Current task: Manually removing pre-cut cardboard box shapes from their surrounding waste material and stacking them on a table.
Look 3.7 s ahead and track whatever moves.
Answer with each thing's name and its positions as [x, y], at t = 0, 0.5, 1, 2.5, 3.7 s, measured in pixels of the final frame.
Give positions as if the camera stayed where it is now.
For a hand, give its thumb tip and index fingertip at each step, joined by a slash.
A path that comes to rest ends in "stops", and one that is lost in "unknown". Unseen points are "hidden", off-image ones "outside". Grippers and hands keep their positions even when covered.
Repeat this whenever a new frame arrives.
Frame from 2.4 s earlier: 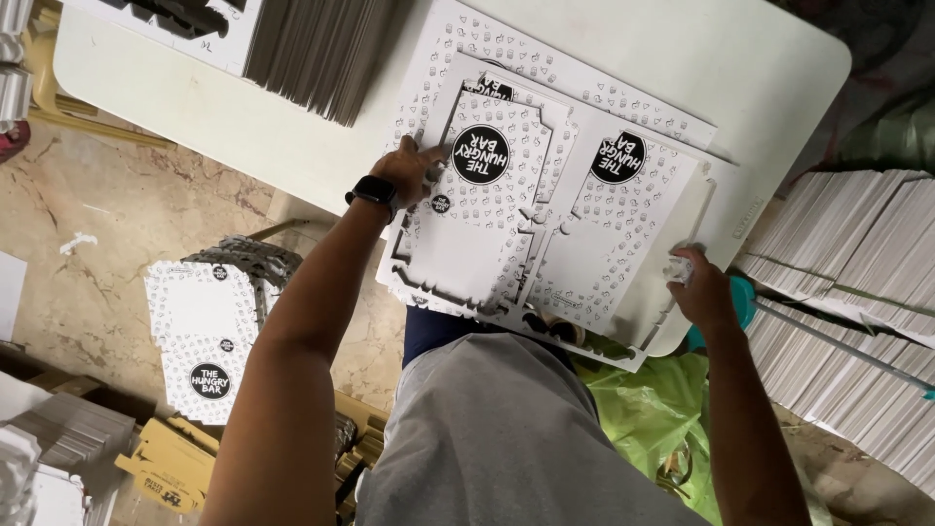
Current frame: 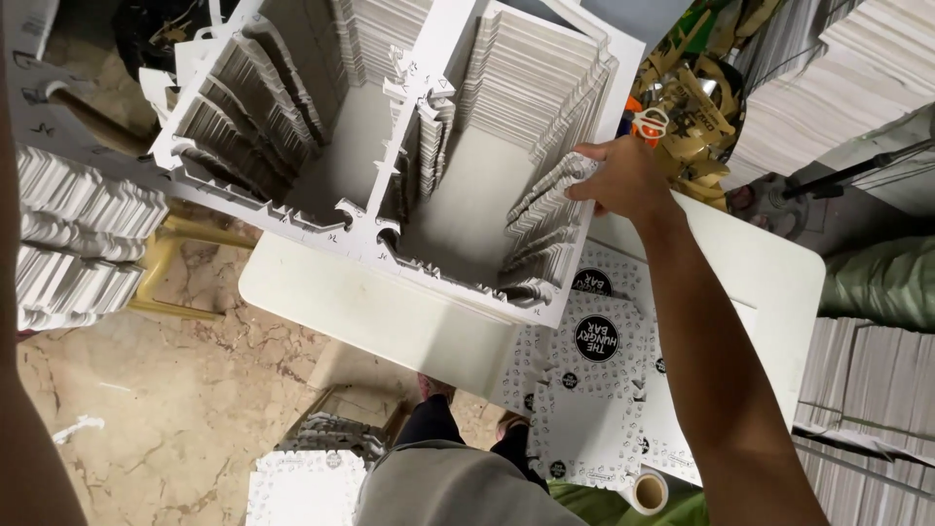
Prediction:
white die-cut cardboard waste frame: [402, 124] [413, 108] [396, 116] [453, 131] hidden
bunch of printed Hungry Bar box blanks: [590, 387] [590, 387] [590, 387] [594, 396] outside
right hand: [571, 197]/[576, 153] [564, 197]/[577, 158] [565, 209]/[574, 163] [609, 479]/[597, 475] outside/[551, 510]

